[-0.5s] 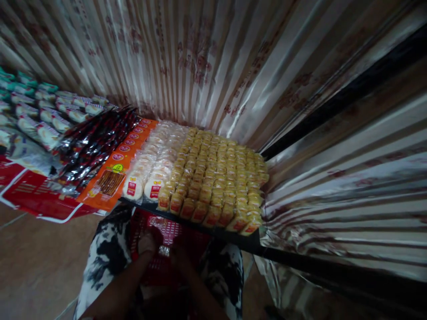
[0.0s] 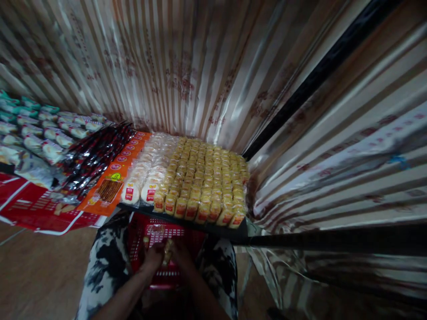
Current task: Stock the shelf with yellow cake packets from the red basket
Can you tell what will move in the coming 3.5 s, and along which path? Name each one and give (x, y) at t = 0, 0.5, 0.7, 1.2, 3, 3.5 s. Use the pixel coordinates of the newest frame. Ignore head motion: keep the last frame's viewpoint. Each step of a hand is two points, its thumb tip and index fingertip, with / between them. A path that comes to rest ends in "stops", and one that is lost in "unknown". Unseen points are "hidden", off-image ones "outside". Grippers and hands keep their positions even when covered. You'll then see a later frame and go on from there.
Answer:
yellow cake packet: (168, 250) (176, 241) (184, 238) (205, 233) hidden hidden
left hand: (161, 254)/(167, 250) (178, 247)/(180, 236) (188, 241)/(187, 232) (200, 235)/(199, 220) (255, 185)/(256, 183) (254, 183)/(254, 184)
right hand: (168, 244)/(168, 243) (180, 245)/(180, 233) (189, 241)/(188, 229) unknown

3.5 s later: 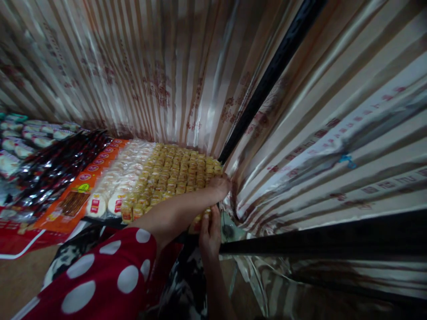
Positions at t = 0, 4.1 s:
left hand: (226, 185)/(228, 186) (131, 258)/(134, 249)
right hand: (208, 216)/(211, 204) (140, 257)/(143, 254)

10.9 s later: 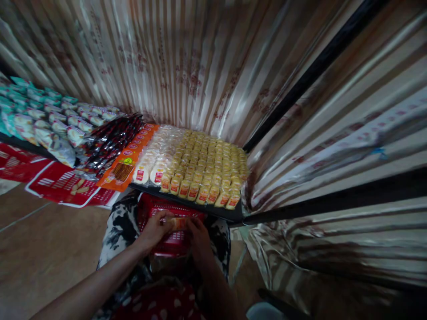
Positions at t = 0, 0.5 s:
yellow cake packet: (177, 223) (237, 188)
left hand: (176, 222)/(174, 216) (230, 185)/(233, 177)
right hand: (188, 221)/(188, 221) (236, 205)/(242, 195)

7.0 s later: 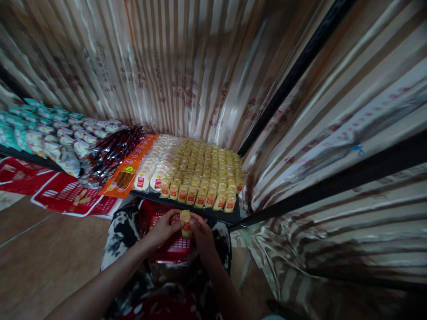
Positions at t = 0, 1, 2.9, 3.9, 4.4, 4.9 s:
yellow cake packet: (185, 222) (245, 184) (241, 188) stops
left hand: (186, 224)/(184, 217) (246, 186)/(245, 181) (188, 238)/(195, 237) unknown
right hand: (190, 220)/(188, 214) (228, 209)/(234, 200) (229, 213)/(233, 200) unknown

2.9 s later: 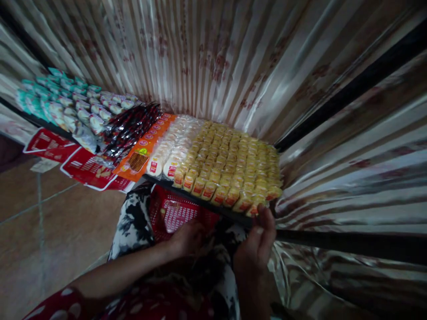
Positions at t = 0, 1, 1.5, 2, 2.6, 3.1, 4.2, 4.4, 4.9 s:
yellow cake packet: hidden hidden hidden (179, 219) (204, 221) (226, 224) hidden hidden hidden

